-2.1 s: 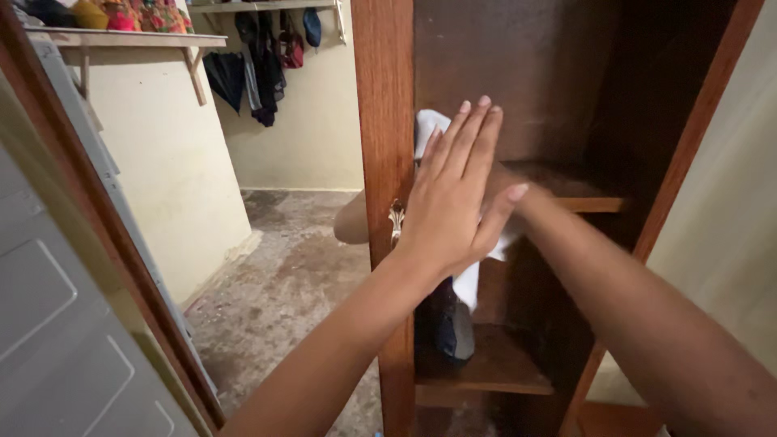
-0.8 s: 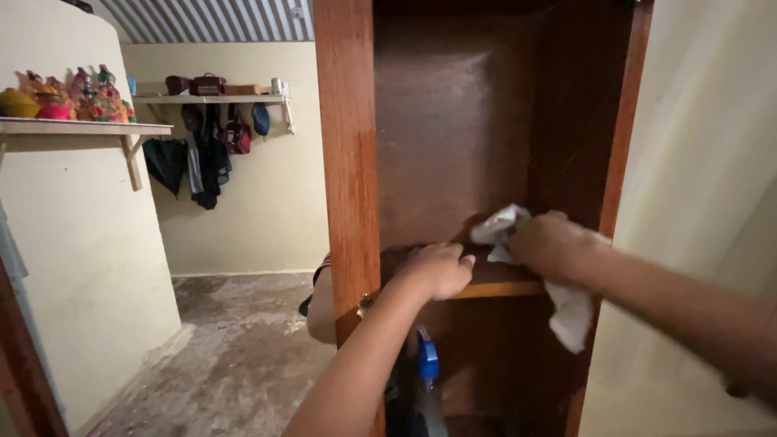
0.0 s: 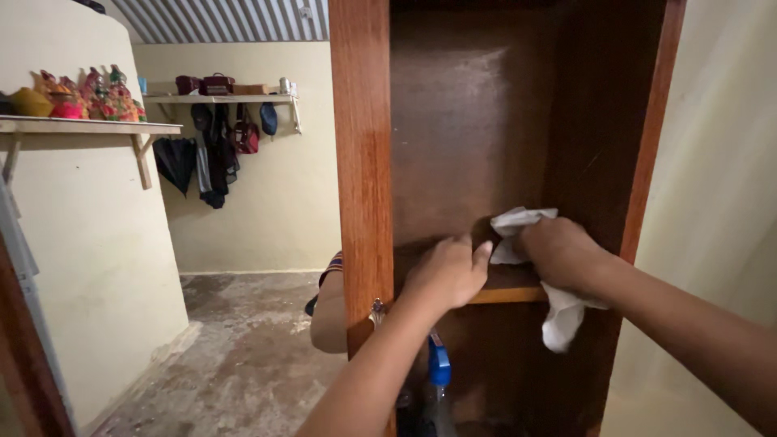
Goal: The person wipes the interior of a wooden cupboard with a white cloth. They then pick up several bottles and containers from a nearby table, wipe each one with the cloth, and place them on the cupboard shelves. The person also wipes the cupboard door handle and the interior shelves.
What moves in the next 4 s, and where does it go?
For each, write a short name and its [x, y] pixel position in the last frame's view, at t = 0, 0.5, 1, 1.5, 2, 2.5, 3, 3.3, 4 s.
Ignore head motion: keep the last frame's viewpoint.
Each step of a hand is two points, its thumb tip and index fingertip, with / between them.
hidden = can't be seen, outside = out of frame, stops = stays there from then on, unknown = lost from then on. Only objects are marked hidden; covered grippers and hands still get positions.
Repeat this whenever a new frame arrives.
white cleaning cloth: [534, 252] [505, 81] [426, 137] [483, 114] [507, 258] [385, 148] [370, 116] [415, 245] [412, 292]
left hand: [486, 243]/[465, 245] [500, 232]/[446, 198] [509, 241]/[443, 190] [498, 247]/[440, 199] [496, 254]/[440, 193] [420, 264]/[358, 176] [460, 301]/[390, 198] [441, 249]/[401, 153] [465, 234]/[414, 120]
right hand: [541, 261]/[533, 252] [491, 93]/[490, 46] [468, 163]/[450, 132] [449, 110]/[449, 73] [423, 272]/[411, 249] [367, 169]/[365, 100] [389, 59]/[384, 34] [384, 173]/[383, 138] [375, 135]/[365, 108]

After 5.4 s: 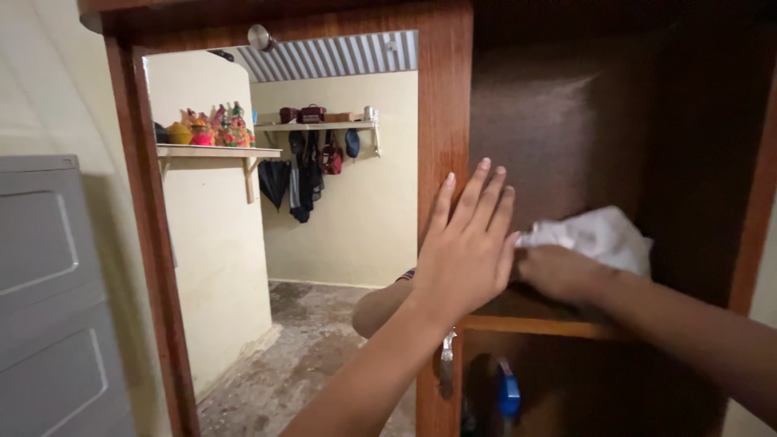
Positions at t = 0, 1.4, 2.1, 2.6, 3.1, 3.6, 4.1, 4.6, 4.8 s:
white cleaning cloth: [589, 240] [560, 304] [600, 311] [561, 343] [606, 386] outside outside outside outside
left hand: [515, 234]/[506, 189] [492, 262]/[498, 214] [503, 282]/[499, 233] [511, 293]/[494, 235] [509, 300]/[493, 250] outside/[620, 426] outside outside outside
right hand: [525, 260]/[518, 252] [541, 286]/[531, 278] [567, 286]/[584, 301] [510, 296]/[513, 303] [592, 342]/[585, 340] outside outside outside outside

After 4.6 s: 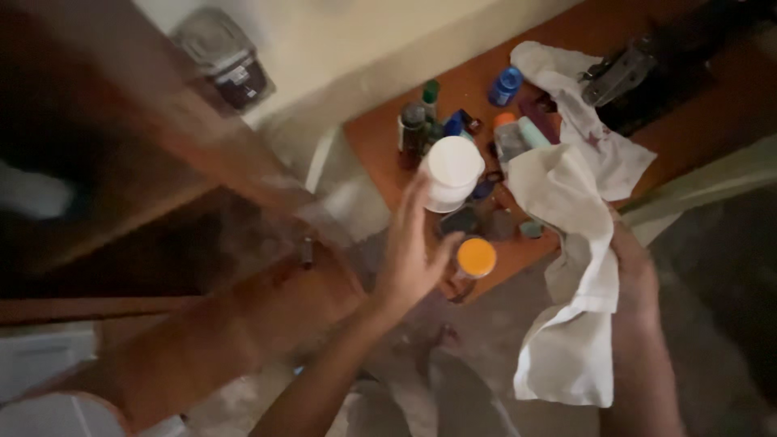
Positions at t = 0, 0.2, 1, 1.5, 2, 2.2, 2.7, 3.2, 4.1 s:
white cleaning cloth: [577, 267] [575, 225] [538, 192] [496, 186] [460, 204] [457, 208] [509, 178] [464, 202] [520, 117]
large white jar with red label: [452, 172] [452, 172] [452, 172] [452, 172] [452, 172] [452, 172] [452, 172] [446, 162] [433, 138]
left hand: [461, 233]/[425, 176] [481, 193]/[444, 143] [485, 171]/[469, 140] [459, 132]/[453, 145] [463, 143]/[456, 150] [458, 141]/[454, 155] [463, 143]/[454, 155] [464, 134]/[458, 157] [463, 184]/[405, 128]
right hand: [607, 223]/[575, 199] [605, 181]/[576, 164] [561, 160]/[542, 150] [525, 145]/[509, 146] [472, 149]/[462, 152] [470, 154]/[462, 157] [539, 141]/[530, 143] [477, 151]/[472, 157] [516, 146]/[513, 118]

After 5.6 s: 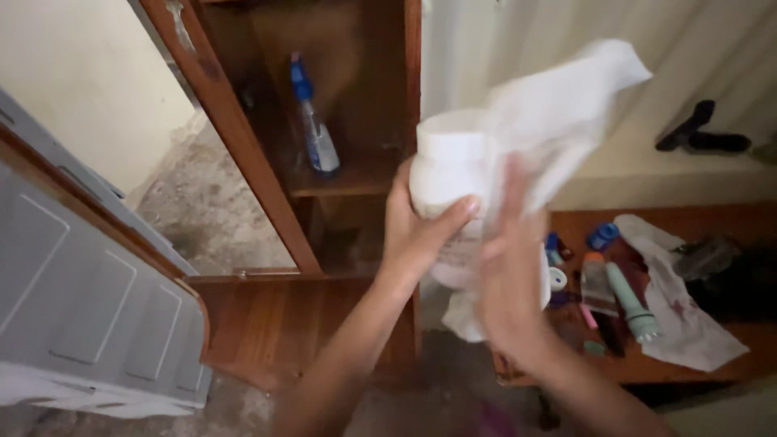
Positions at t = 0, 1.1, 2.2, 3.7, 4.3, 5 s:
white cleaning cloth: [534, 152] [423, 150] [471, 272] [499, 291] [537, 256] [560, 112]
large white jar with red label: [454, 194] [437, 226] [434, 210] [458, 147] [478, 178] outside
left hand: [469, 203]/[441, 160] [430, 230]/[437, 185] [403, 250]/[422, 174] [468, 173]/[428, 113] [463, 195]/[454, 129] outside
right hand: [493, 232]/[502, 164] [473, 207]/[455, 187] [498, 170]/[468, 155] [511, 208]/[500, 186] [537, 123]/[506, 116] outside

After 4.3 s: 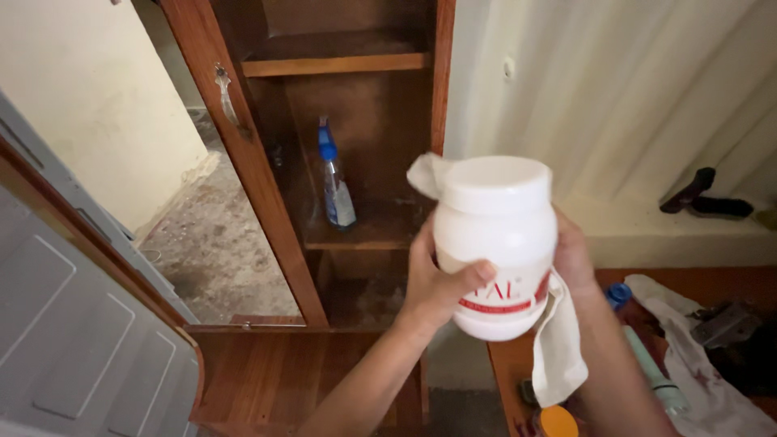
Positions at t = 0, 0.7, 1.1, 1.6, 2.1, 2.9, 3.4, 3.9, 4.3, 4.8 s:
white cleaning cloth: [555, 322] [573, 196] [542, 134] [571, 145] [681, 264] [631, 350] [575, 263] [582, 288] [561, 320] [505, 366]
large white jar with red label: [495, 246] [367, 34] outside outside hidden hidden hidden hidden hidden hidden
red bottle with black cap and white label: hidden [530, 299] [530, 299] [530, 299] [532, 305] [533, 308] [535, 299] [540, 272] [517, 287] [502, 299]
left hand: [489, 267]/[472, 202] [405, 49]/outside outside outside [555, 253]/[551, 216] [541, 318]/[525, 300] [583, 318]/[577, 299] [549, 289]/[533, 260] [550, 306]/[531, 260] [501, 268]/[528, 258]
right hand: [546, 197]/[516, 190] [578, 49]/[513, 54] [559, 35]/[489, 50] [580, 53]/[515, 65] [722, 222]/[664, 213] [655, 328]/[632, 319] [577, 293]/[568, 281] [569, 290]/[570, 255] [550, 228]/[520, 219] [548, 254]/[523, 212]

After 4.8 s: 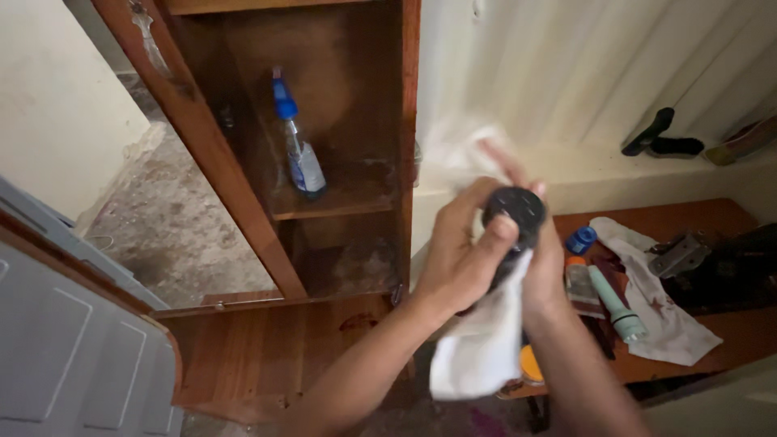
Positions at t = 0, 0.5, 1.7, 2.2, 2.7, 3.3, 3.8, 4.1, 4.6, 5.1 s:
white cleaning cloth: [492, 310] [525, 283] [512, 188] [498, 201] [509, 311] [509, 203] [495, 238] [541, 138] [530, 182] [540, 175]
red bottle with black cap and white label: [505, 240] [495, 267] [497, 195] [476, 174] [502, 219] [471, 136] [471, 134] [484, 152] [500, 176] [529, 218]
left hand: [491, 211]/[512, 201] [514, 224]/[513, 199] [509, 190]/[501, 178] [460, 141]/[486, 168] [454, 122]/[482, 143] [499, 145]/[490, 136] [488, 105]/[454, 94] [521, 180]/[524, 196] [533, 163]/[521, 169] [499, 144]/[524, 169]
right hand: [535, 194]/[505, 152] [556, 164]/[487, 142] [547, 200]/[520, 155] [500, 251]/[506, 210] [489, 241]/[484, 231] [497, 252]/[497, 203] [515, 214]/[482, 198] [527, 171]/[511, 156] [554, 187]/[533, 189] [561, 131]/[512, 143]

